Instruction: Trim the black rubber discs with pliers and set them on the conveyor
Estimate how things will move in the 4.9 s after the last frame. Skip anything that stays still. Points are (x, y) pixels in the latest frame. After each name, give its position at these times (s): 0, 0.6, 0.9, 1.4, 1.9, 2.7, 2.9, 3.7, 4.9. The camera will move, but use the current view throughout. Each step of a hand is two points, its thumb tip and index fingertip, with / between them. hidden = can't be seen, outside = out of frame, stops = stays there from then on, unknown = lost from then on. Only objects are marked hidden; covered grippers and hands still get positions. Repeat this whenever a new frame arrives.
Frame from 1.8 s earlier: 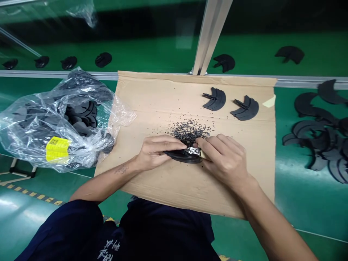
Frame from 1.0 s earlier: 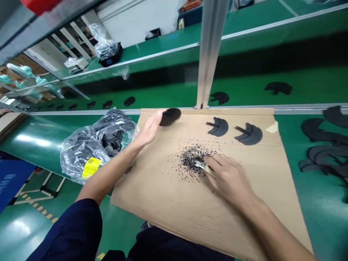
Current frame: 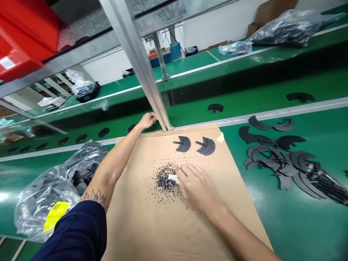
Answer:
cream-handled cutting pliers: (175, 178) (168, 190) (171, 180) (173, 178) (175, 178) (173, 178) (173, 177) (173, 179) (170, 193)
black crescent piece with stem: (155, 118) (155, 183) (159, 180) (161, 178) (162, 177) (163, 180) (163, 180) (160, 185) (154, 190)
black rubber disc: hidden hidden hidden hidden (86, 162) (154, 180) (153, 179) (152, 186) (146, 189)
left hand: (160, 116)/(159, 116) (150, 182)/(151, 185) (101, 170)/(100, 175) (89, 168)/(94, 160) (84, 165)/(86, 158) (155, 180)/(155, 167) (155, 179)/(154, 166) (156, 184)/(157, 186) (148, 192)/(154, 180)
right hand: (181, 178)/(177, 176) (162, 187)/(156, 184) (160, 180)/(163, 175) (161, 178)/(167, 177) (161, 176)/(171, 178) (159, 177)/(168, 178) (160, 178)/(169, 179) (159, 181)/(165, 177) (161, 192)/(157, 191)

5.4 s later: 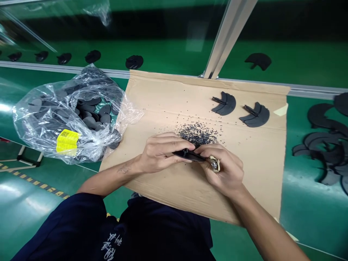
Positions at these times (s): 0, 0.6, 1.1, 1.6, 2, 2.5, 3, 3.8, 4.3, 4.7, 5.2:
cream-handled cutting pliers: (215, 164) (217, 163) (215, 163) (208, 169) (216, 159) (205, 153) (204, 155) (204, 150) (206, 156) (214, 166) (231, 140)
black crescent piece with stem: (196, 157) (197, 155) (192, 154) (187, 168) (193, 151) (190, 152) (190, 154) (190, 154) (190, 148) (189, 146) (195, 146)
black rubber disc: (182, 154) (183, 152) (179, 153) (176, 171) (181, 151) (179, 150) (179, 151) (179, 152) (180, 147) (180, 142) (182, 144)
left hand: (190, 158)/(199, 147) (194, 163)/(201, 147) (189, 164)/(199, 152) (191, 166)/(190, 163) (193, 157)/(197, 146) (190, 156)/(198, 147) (189, 155)/(198, 148) (189, 156)/(199, 148) (188, 150)/(192, 143) (178, 143)/(193, 140) (180, 142)/(192, 136)
right hand: (198, 158)/(198, 158) (198, 157)/(200, 158) (197, 158)/(197, 158) (191, 166)/(194, 164) (201, 153)/(202, 152) (204, 151)/(200, 148) (202, 151)/(198, 148) (207, 147)/(203, 146) (200, 151)/(197, 148) (199, 156)/(201, 153) (218, 143)/(226, 123)

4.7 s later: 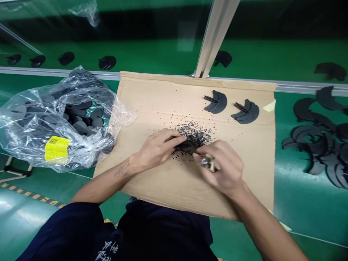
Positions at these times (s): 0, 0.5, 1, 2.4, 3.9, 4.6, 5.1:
cream-handled cutting pliers: (209, 163) (224, 136) (203, 146) (204, 145) (201, 145) (213, 153) (223, 138)
black crescent piece with stem: (184, 145) (189, 145) (190, 150) (189, 152) (141, 58) stops
black rubber disc: (174, 141) (176, 143) (179, 148) (176, 149) (138, 60) stops
black crescent piece with stem: (223, 58) (223, 58) (223, 58) (223, 58) (210, 60) (193, 149) (204, 139)
left hand: (173, 142)/(187, 139) (175, 142)/(186, 135) (172, 142)/(190, 139) (174, 148)/(190, 142) (216, 56)/(213, 52) (188, 149)/(198, 144) (100, 106)/(108, 107)
right hand: (194, 155)/(195, 151) (212, 140)/(218, 120) (205, 148)/(203, 137) (206, 146)/(203, 138) (203, 147)/(203, 139) (199, 150)/(198, 146) (203, 134)/(211, 133)

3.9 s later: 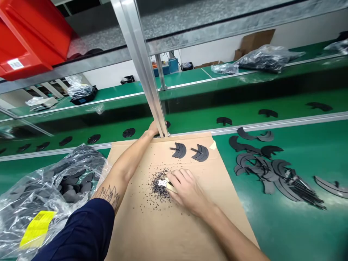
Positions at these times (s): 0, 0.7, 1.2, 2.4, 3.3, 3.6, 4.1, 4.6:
cream-handled cutting pliers: (166, 185) (167, 187) (173, 174) (175, 174) (172, 178) (171, 178) (168, 186) (166, 191)
black crescent piece with stem: (166, 125) (156, 189) (163, 179) (163, 181) (160, 184) (158, 184) (156, 190) (152, 189)
black rubber disc: hidden hidden hidden (151, 181) (152, 184) (149, 185) (149, 191) (144, 190)
left hand: (168, 123)/(167, 121) (156, 192)/(165, 185) (84, 170)/(92, 169) (154, 181)/(156, 174) (153, 184)/(155, 170) (152, 184)/(156, 171) (156, 191)/(159, 178) (153, 194)/(153, 184)
right hand: (168, 186)/(166, 179) (159, 188)/(157, 185) (159, 174)/(168, 172) (162, 177)/(170, 176) (158, 181)/(165, 178) (156, 182)/(164, 179) (153, 190)/(161, 185) (157, 191)/(156, 190)

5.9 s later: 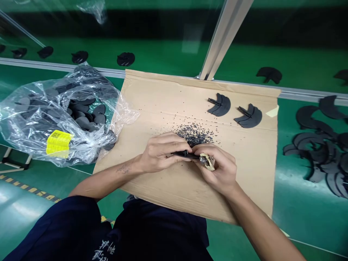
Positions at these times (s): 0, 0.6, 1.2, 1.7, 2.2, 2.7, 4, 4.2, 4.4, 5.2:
cream-handled cutting pliers: (207, 161) (207, 157) (214, 153) (203, 149) (204, 152) (210, 145) (202, 153) (203, 152) (208, 142) (200, 148)
black crescent piece with stem: (192, 156) (187, 163) (192, 151) (188, 147) (188, 149) (187, 141) (189, 155) (188, 151) (187, 140) (163, 84)
black rubber disc: (180, 154) (175, 167) (182, 153) (177, 145) (177, 147) (172, 138) (178, 152) (177, 150) (173, 136) (155, 85)
left hand: (190, 156)/(194, 151) (188, 160)/(189, 156) (194, 162)/(199, 143) (190, 152)/(194, 141) (191, 156)/(194, 144) (186, 139)/(185, 130) (185, 152)/(195, 147) (188, 154)/(194, 146) (186, 144)/(188, 135) (182, 62)/(175, 71)
right hand: (193, 155)/(195, 156) (192, 160)/(195, 155) (198, 149)/(203, 147) (202, 147)/(197, 142) (204, 147)/(197, 147) (201, 145)/(201, 137) (210, 144)/(203, 144) (209, 145)/(201, 146) (211, 143)/(205, 137) (207, 148)/(204, 146)

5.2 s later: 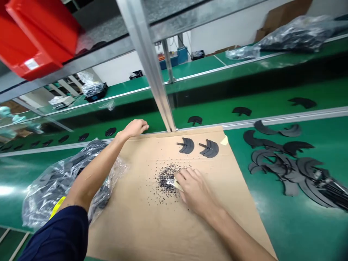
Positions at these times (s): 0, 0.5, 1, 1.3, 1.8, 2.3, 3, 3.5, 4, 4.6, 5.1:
cream-handled cutting pliers: (174, 183) (176, 184) (184, 176) (181, 173) (179, 173) (184, 168) (183, 167) (185, 167) (186, 167) (180, 171) (179, 173)
black crescent piece with stem: (141, 139) (132, 124) stops
black rubber disc: (136, 140) (129, 125) stops
black crescent piece with stem: (195, 120) (197, 120) (174, 168) (177, 170) (176, 170) (180, 166) (180, 165) (180, 165) (180, 165) (176, 169) (174, 170)
black rubber disc: hidden hidden hidden hidden hidden hidden hidden hidden hidden (98, 166) (106, 169)
clear plastic bag of black discs: (68, 185) (68, 185) (68, 185) (68, 185) (68, 185) (60, 179) (48, 180) (78, 169) (84, 166) (64, 180) (64, 180)
left hand: (151, 127)/(149, 132) (194, 120)/(195, 119) (165, 162)/(169, 162) (122, 169)/(120, 171) (96, 167)/(98, 158) (71, 184)/(70, 180) (61, 188)/(68, 181) (28, 170)/(20, 172) (27, 152)/(36, 155) (102, 175)/(100, 158) (104, 170)/(105, 163)
right hand: (181, 182)/(177, 181) (181, 184)/(178, 181) (178, 176)/(174, 167) (167, 174)/(173, 174) (164, 171)/(176, 173) (170, 170)/(178, 166) (168, 168)/(179, 165) unknown

